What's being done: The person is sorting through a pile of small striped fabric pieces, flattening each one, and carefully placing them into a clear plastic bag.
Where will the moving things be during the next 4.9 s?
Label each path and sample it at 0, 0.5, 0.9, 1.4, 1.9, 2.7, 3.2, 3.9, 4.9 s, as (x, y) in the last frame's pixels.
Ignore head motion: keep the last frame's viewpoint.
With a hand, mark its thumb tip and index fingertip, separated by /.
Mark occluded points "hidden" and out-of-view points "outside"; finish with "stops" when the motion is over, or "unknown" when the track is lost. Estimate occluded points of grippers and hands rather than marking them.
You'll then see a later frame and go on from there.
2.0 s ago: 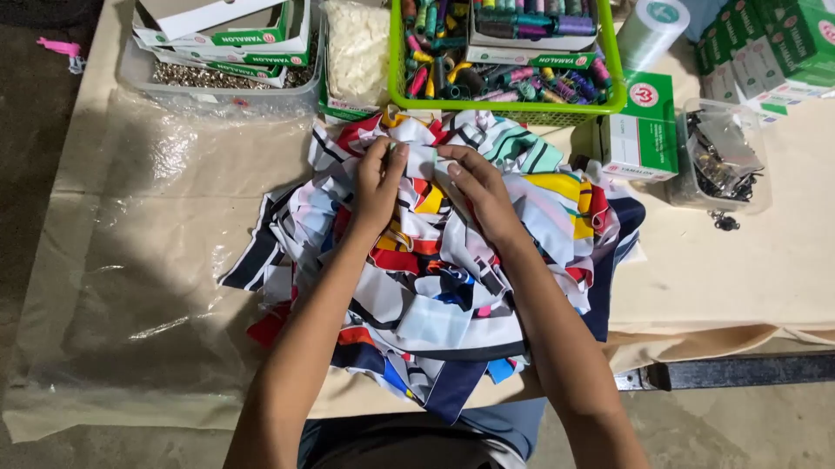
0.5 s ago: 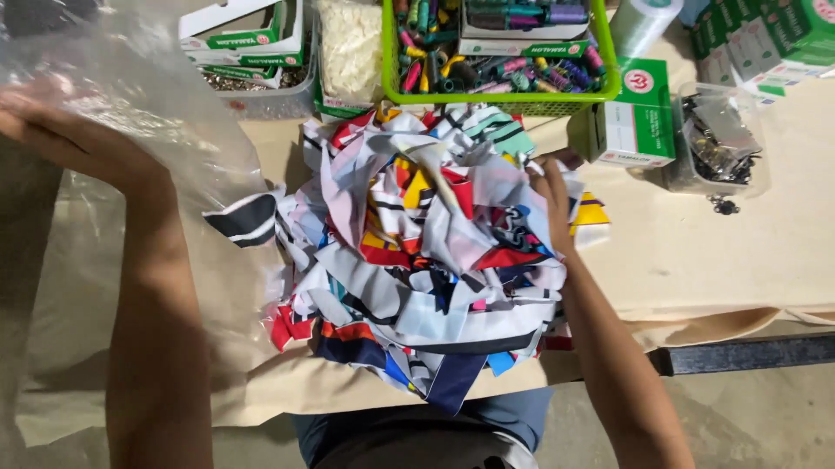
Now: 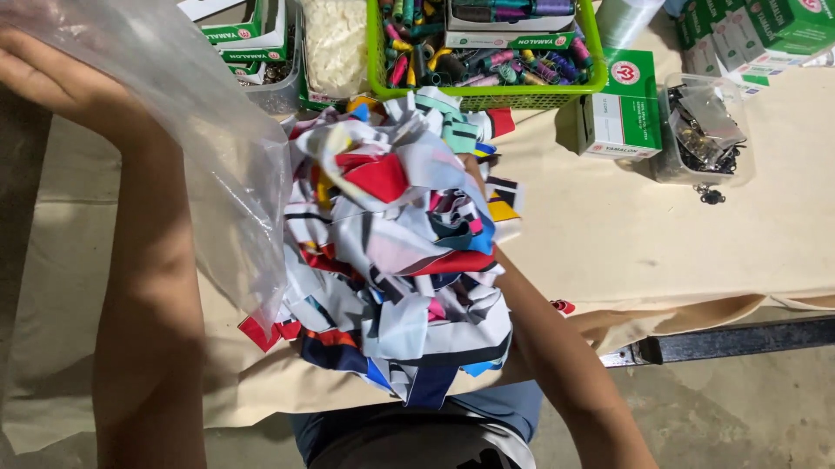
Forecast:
pile of colorful fabric strips: (391, 248) (369, 256) (341, 247) (341, 247) (324, 250) (323, 243) (334, 247) (312, 248) (299, 248)
clear plastic bag: (202, 143) (270, 142) (346, 138) (532, 121) (557, 143) (565, 145) (577, 138) (585, 138) (585, 144)
folded white and mint fabric with black stripe: hidden hidden (519, 170) (624, 132) (658, 153) (656, 156) (663, 160) (674, 165) (663, 175)
left hand: (1, 39)/outside (329, 8)/(329, 2) (436, 70)/(453, 47) (521, 321)/(536, 284) (413, 259)/(408, 238) (433, 187)/(439, 181) (269, 95)/(255, 76) (443, 157)/(450, 140) (440, 181)/(467, 142)
right hand: (429, 178)/(427, 180) (365, 219)/(373, 190) (524, 170)/(507, 130) (619, 138)/(621, 128) (654, 146)/(648, 140) (655, 149)/(648, 147) (660, 159)/(657, 139) (675, 165)/(667, 158) (663, 179)/(654, 159)

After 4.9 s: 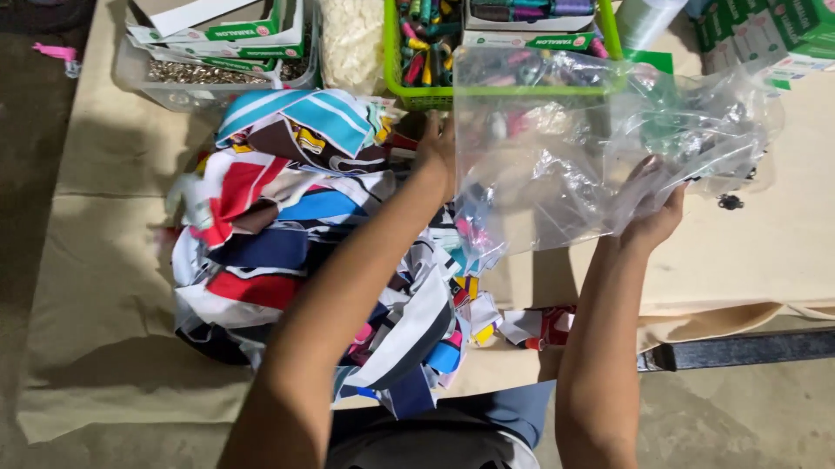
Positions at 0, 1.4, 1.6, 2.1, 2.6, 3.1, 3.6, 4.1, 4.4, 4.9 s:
pile of colorful fabric strips: (313, 248) (299, 250) (293, 252) (278, 248) (260, 249) (255, 254) (231, 251) (225, 251) (215, 251) (224, 249)
clear plastic bag: (603, 146) (599, 156) (596, 151) (582, 185) (549, 201) (474, 194) (472, 204) stops
folded white and mint fabric with black stripe: (684, 180) hidden hidden hidden (650, 211) (573, 187) (613, 208) (578, 249) (572, 326) (514, 330)
left hand: (454, 182)/(481, 142) (371, 203)/(373, 203) (374, 214)/(356, 204) (377, 206)/(365, 203) (381, 163)/(384, 166) (322, 183)/(326, 170) (442, 330)/(487, 320) (306, 257)/(300, 250) (383, 312)/(390, 316) (450, 325)/(439, 330)
right hand: (683, 183)/(674, 163) (684, 180)/(686, 158) (695, 179)/(695, 153) (686, 191)/(683, 174) (650, 214)/(646, 207) (576, 195)/(578, 189) (627, 220)/(622, 219) (595, 253)/(595, 239) (574, 332)/(569, 322) (518, 329)/(516, 323)

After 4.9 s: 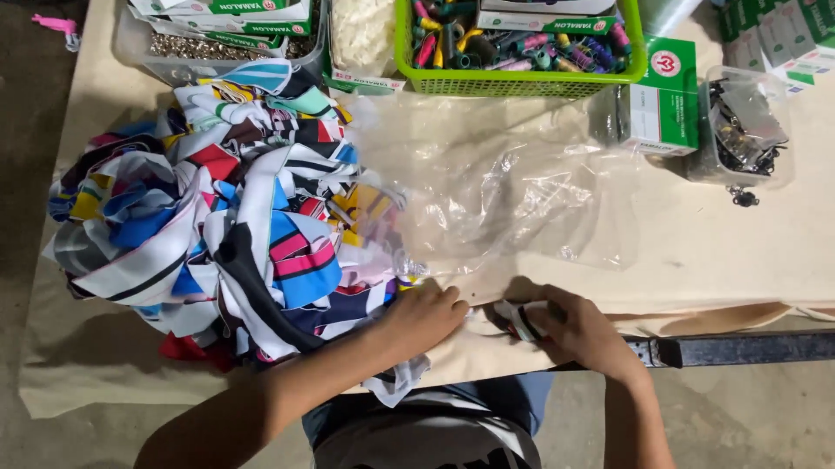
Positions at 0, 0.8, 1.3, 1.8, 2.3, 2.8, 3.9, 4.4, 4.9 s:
pile of colorful fabric strips: (228, 228) (228, 228) (228, 228) (230, 227) (211, 233) (204, 223) (189, 222) stops
clear plastic bag: (496, 193) (496, 193) (496, 193) (496, 193) (496, 193) (496, 193) (496, 193) (496, 193) (475, 188)
folded white and mint fabric with black stripe: (524, 319) (425, 160) (529, 165) (544, 158) (562, 159) (536, 158) (531, 169) (534, 181) (569, 168)
left hand: (458, 313)/(447, 317) (133, 71)/(102, 39) (558, 310)/(562, 320) (404, 314)/(416, 304) (285, 243)/(284, 227) (401, 229)/(410, 194) (242, 153)/(205, 162) (414, 258)/(408, 192) (417, 155)/(408, 120)
right hand: (529, 319)/(526, 312) (458, 156)/(443, 156) (532, 160)/(530, 165) (544, 154)/(540, 155) (561, 155)/(560, 159) (535, 155)/(534, 155) (529, 161)/(527, 163) (546, 174)/(542, 171) (584, 166)/(576, 163)

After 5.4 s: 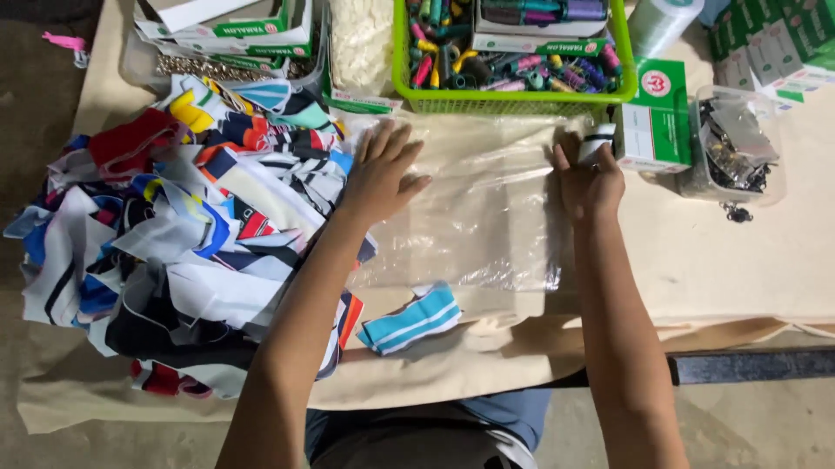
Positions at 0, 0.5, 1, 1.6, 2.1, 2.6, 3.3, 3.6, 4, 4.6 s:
pile of colorful fabric strips: (183, 234) (183, 234) (183, 234) (183, 234) (183, 234) (183, 234) (183, 234) (183, 234) (182, 235) (207, 231)
folded white and mint fabric with black stripe: (596, 142) (581, 137) (578, 131) (560, 132) (571, 138) stops
turquoise fabric strip with white stripes: (410, 319) (410, 319) (410, 319) (410, 319) (410, 319) (410, 319) (445, 205) (437, 190) (439, 189) (442, 202)
left hand: (431, 180)/(421, 144) (416, 161)/(407, 136) (433, 207)/(418, 143) (433, 202)/(409, 149) (432, 200)/(408, 149) (439, 182)/(425, 147) (443, 235)/(440, 235) (406, 175)/(407, 168) (323, 147)/(280, 114) (142, 57)/(147, 82)
right hand: (605, 145)/(590, 140) (593, 129)/(587, 140) (592, 123)/(588, 130) (563, 128)/(567, 121) (580, 133)/(600, 112) (469, 280)/(466, 260) (461, 176)/(466, 173) (463, 180)/(456, 184) (457, 186)/(449, 185) (460, 185)/(455, 194)

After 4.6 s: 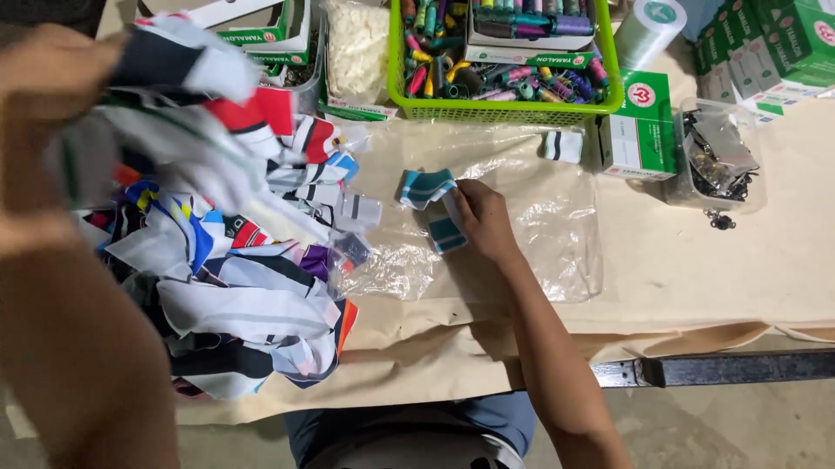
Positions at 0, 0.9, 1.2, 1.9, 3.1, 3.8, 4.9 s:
pile of colorful fabric strips: (202, 228) (178, 219) stops
turquoise fabric strip with white stripes: (436, 203) (437, 203) (442, 188) (448, 171) (407, 203) (420, 182) (459, 200)
left hand: (141, 55)/(145, 80) (405, 180)/(419, 164) (375, 169)/(381, 157) (373, 150)/(391, 148) (426, 174)/(395, 175) (340, 151)/(338, 148) (453, 230)/(440, 179)
right hand: (454, 186)/(449, 195) (468, 180)/(462, 183) (505, 168)/(492, 161) (526, 163)/(524, 149) (422, 225)/(423, 220) (504, 192)/(504, 190) (499, 180)/(496, 174)

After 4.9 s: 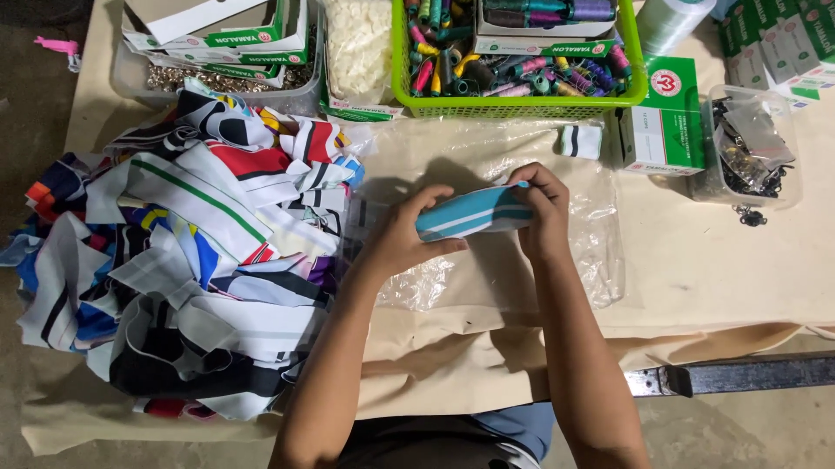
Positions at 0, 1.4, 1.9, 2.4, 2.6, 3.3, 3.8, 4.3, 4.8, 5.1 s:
turquoise fabric strip with white stripes: (472, 212) (443, 205) (454, 205) (461, 208) (455, 202) (447, 218) (450, 215) (452, 214) (447, 213) (444, 211)
left hand: (468, 246)/(452, 191) (432, 195)/(409, 168) (458, 212)/(455, 196) (447, 207)/(442, 207) (448, 206)/(444, 208) (440, 195)/(436, 216) (446, 200)/(443, 197) (447, 202)/(444, 200) (445, 199)/(437, 203) (438, 193)/(437, 197)
right hand: (515, 189)/(510, 183) (438, 229)/(438, 231) (460, 202)/(461, 194) (452, 214)/(454, 200) (457, 206)/(453, 207) (460, 197)/(458, 207) (455, 201)/(459, 214) (457, 200)/(458, 210) (456, 197)/(457, 221) (454, 197)/(454, 218)

